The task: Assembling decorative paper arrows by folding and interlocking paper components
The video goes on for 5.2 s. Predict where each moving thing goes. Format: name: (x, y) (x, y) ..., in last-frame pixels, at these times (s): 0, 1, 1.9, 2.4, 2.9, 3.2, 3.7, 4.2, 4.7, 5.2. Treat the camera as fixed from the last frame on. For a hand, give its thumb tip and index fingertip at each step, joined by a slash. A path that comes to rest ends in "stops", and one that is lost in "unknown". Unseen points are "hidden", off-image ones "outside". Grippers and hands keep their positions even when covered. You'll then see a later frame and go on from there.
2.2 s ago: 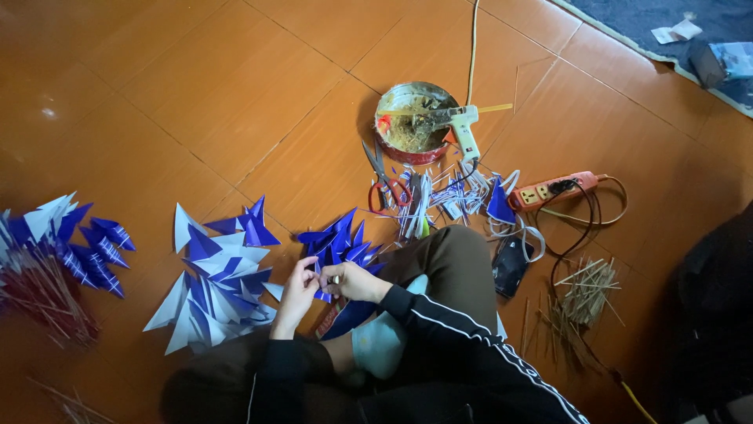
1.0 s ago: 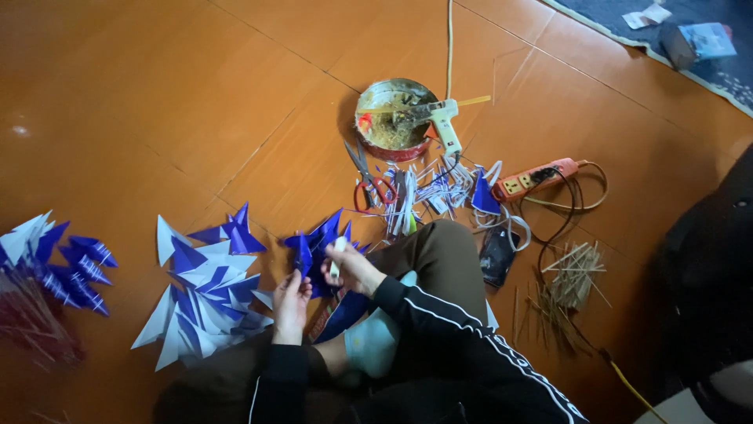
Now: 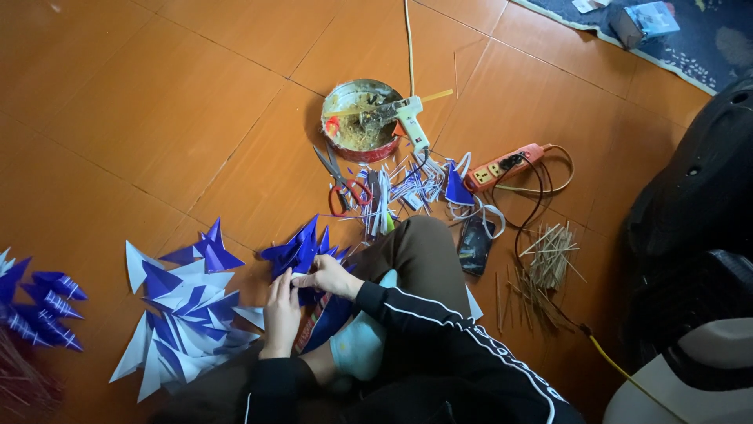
small white stapler: (301, 278) (318, 274) (310, 287) (308, 284) (309, 284) (319, 291) (317, 295) (320, 299) (305, 297) (310, 277)
blue folded paper triangle: (136, 265) (136, 265) (163, 267) (214, 268) (291, 282) (289, 282) (291, 287) (291, 297) (296, 303) (292, 281)
left hand: (295, 288)/(291, 269) (166, 305)/(161, 303) (168, 277)/(160, 280) (215, 276)/(204, 271) (298, 299)/(280, 279) (285, 288)/(282, 289) (273, 288)/(279, 290) (284, 289)/(283, 281) (289, 296)/(287, 281) (293, 291)/(296, 291)
right hand: (293, 282)/(301, 279) (315, 251)/(310, 252) (304, 267)/(299, 271) (291, 290)/(298, 288) (295, 298)/(287, 282) (299, 271)/(299, 269) (295, 271)/(296, 269) (292, 292)/(289, 286) (298, 308)/(295, 305) (293, 288)/(289, 268)

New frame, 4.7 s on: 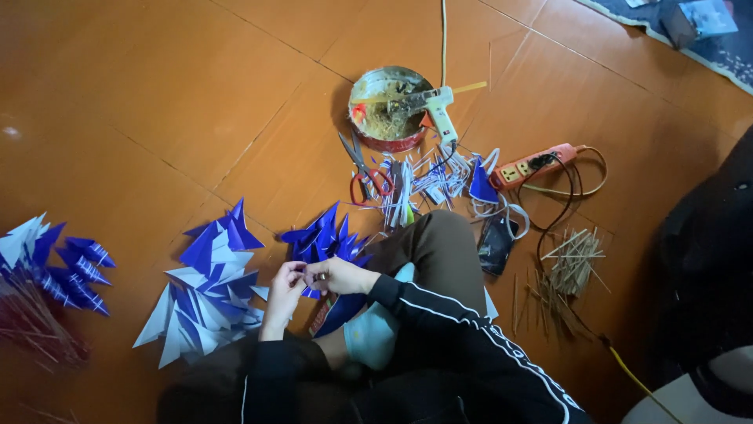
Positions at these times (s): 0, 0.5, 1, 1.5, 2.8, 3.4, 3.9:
small white stapler: (320, 278) (326, 259) (322, 266) (315, 261) (342, 248) (336, 246) (317, 262)
blue folded paper triangle: (312, 284) (308, 262) (308, 263) (296, 268) hidden hidden hidden
blue folded paper triangle: hidden hidden hidden hidden hidden (209, 254) (302, 263)
left hand: (305, 277)/(303, 262) (309, 272)/(312, 272) (304, 271)/(306, 275) (288, 267)/(292, 271) (299, 261)/(296, 258) (205, 258)/(208, 257) (298, 256)/(298, 245)
right hand: (313, 288)/(311, 286) (309, 268)/(306, 249) (304, 274)/(297, 248) (313, 261)/(310, 247) (337, 230)/(334, 230) (324, 241)/(323, 236) (312, 263)/(299, 256)

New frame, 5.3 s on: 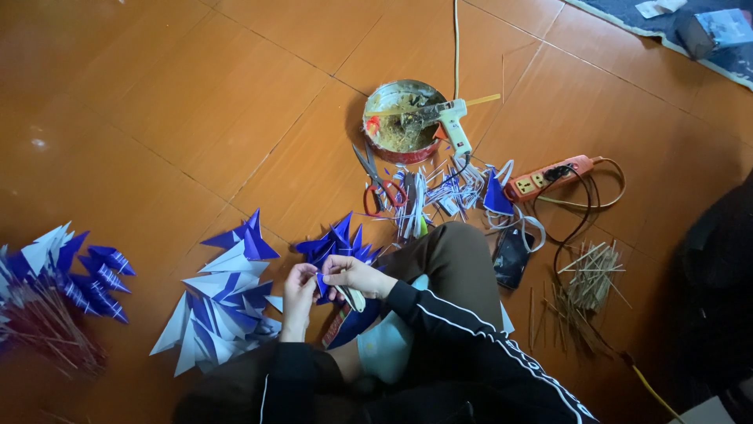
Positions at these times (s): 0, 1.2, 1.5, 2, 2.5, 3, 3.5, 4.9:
small white stapler: (351, 296) (338, 272) (347, 257) (328, 275) (338, 259) (345, 259) (336, 268) (347, 286)
blue folded paper triangle: (321, 284) (327, 268) (321, 260) (329, 269) (322, 267) hidden hidden hidden
blue folded paper triangle: hidden hidden hidden hidden hidden hidden (197, 290) (320, 273)
left hand: (318, 275)/(316, 271) (323, 276)/(323, 277) (312, 269)/(315, 272) (315, 271)/(316, 270) (310, 271)/(312, 270) (190, 301)/(191, 304) (206, 289)/(205, 291) (310, 278)/(311, 279)
right hand: (321, 280)/(320, 275) (319, 279)/(316, 253) (340, 249)/(338, 246) (325, 273)/(329, 274) (330, 256)/(340, 245) (337, 245)/(333, 245) (335, 250)/(327, 250) (331, 264)/(331, 260)

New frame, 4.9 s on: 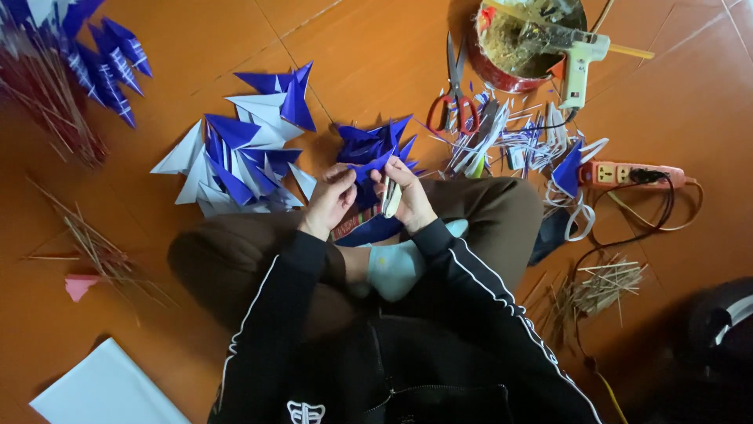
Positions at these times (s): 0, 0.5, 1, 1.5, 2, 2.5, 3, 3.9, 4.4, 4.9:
small white stapler: (391, 196) (387, 202) (377, 190) (389, 177) (410, 165) (411, 153) (389, 171) (375, 184) (377, 178) (404, 167)
blue folded paper triangle: (367, 170) (364, 184) (360, 192) (375, 172) (371, 155) (379, 173) (370, 162) (382, 173) (386, 169) hidden
left hand: (354, 170)/(354, 171) (361, 177)/(359, 169) (360, 178)/(360, 165) (361, 177)/(362, 180) (356, 168)/(356, 171) (370, 179)/(370, 182) (357, 169)/(357, 170) (363, 175)/(369, 172) (369, 181)/(372, 166) (320, 152)/(318, 149)
right hand: (384, 165)/(384, 161) (368, 181)/(371, 174) (360, 192)/(362, 188) (369, 174)/(374, 155) (422, 136)/(417, 137) (384, 165)/(419, 131) (385, 173)/(384, 163) (366, 191)/(371, 182) (371, 180)/(378, 176) (411, 148)/(400, 143)

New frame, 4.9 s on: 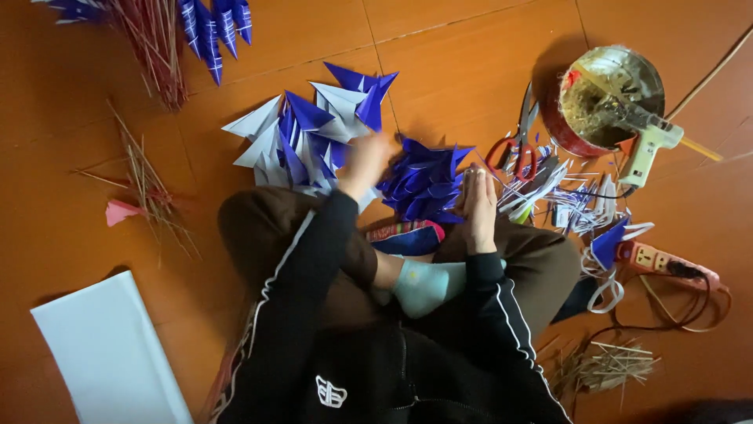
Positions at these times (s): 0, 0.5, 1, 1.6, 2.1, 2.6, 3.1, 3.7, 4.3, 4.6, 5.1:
small white stapler: (469, 188) (467, 186) (442, 208) (451, 213) (444, 224) (434, 203) (447, 198) (443, 185) (436, 198) (438, 194) (459, 170)
blue folded paper triangle: (307, 112) (307, 112) (418, 171) (440, 183) (429, 200) (427, 190) (435, 187) (433, 182) (447, 186) (453, 187) (432, 165)
left hand: (384, 152)/(384, 148) (313, 124)/(311, 128) (414, 176)/(413, 164) (420, 179)/(424, 179) (419, 185)/(420, 179) (417, 187)/(426, 174) (414, 187)/(413, 191) (417, 176)/(415, 175) (424, 177)/(425, 176) (423, 177)/(425, 174) (407, 173)/(407, 168)
right hand: (483, 173)/(472, 166) (472, 173)/(463, 172) (427, 188)/(436, 159) (456, 180)/(454, 180) (427, 197)/(430, 190) (417, 202)/(420, 200) (424, 193)/(439, 173) (440, 186)/(445, 181) (430, 191)/(433, 191) (433, 185)/(434, 186) (462, 164)/(455, 167)

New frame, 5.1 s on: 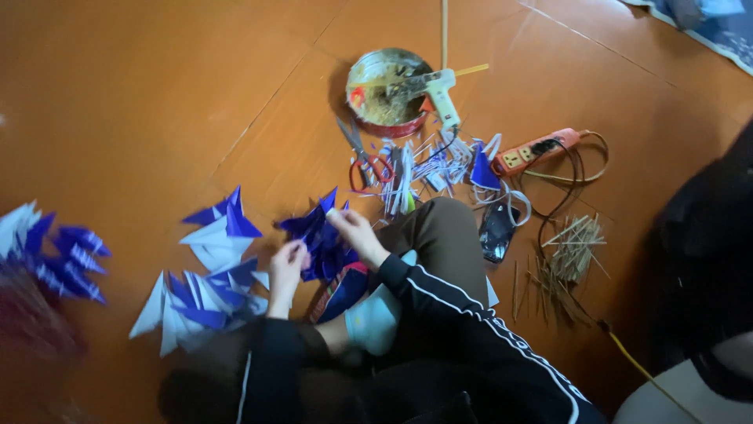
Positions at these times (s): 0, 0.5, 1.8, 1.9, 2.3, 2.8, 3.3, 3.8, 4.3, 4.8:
small white stapler: (335, 218) (342, 243) (333, 240) (332, 240) (329, 242) (336, 245) (339, 263) (336, 272) (336, 275) (324, 269)
blue folded paper triangle: hidden (207, 244) (315, 267) (318, 266) (313, 268) (302, 260) (311, 252) (308, 263) (308, 275) (306, 281)
left hand: (304, 248)/(303, 244) (200, 254)/(201, 252) (329, 282)/(315, 260) (332, 277)/(318, 261) (330, 273)/(308, 253) (313, 265)/(305, 266) (312, 262)/(308, 264) (295, 270)/(294, 265) (298, 270)/(297, 261) (300, 270)/(296, 258)
right hand: (331, 214)/(333, 217) (343, 216)/(333, 232) (320, 251)/(320, 237) (320, 251)/(318, 238) (317, 254)/(314, 241) (320, 241)/(317, 240) (320, 243)/(323, 242) (323, 248)/(323, 246) (312, 272)/(312, 268) (310, 281)/(310, 276)

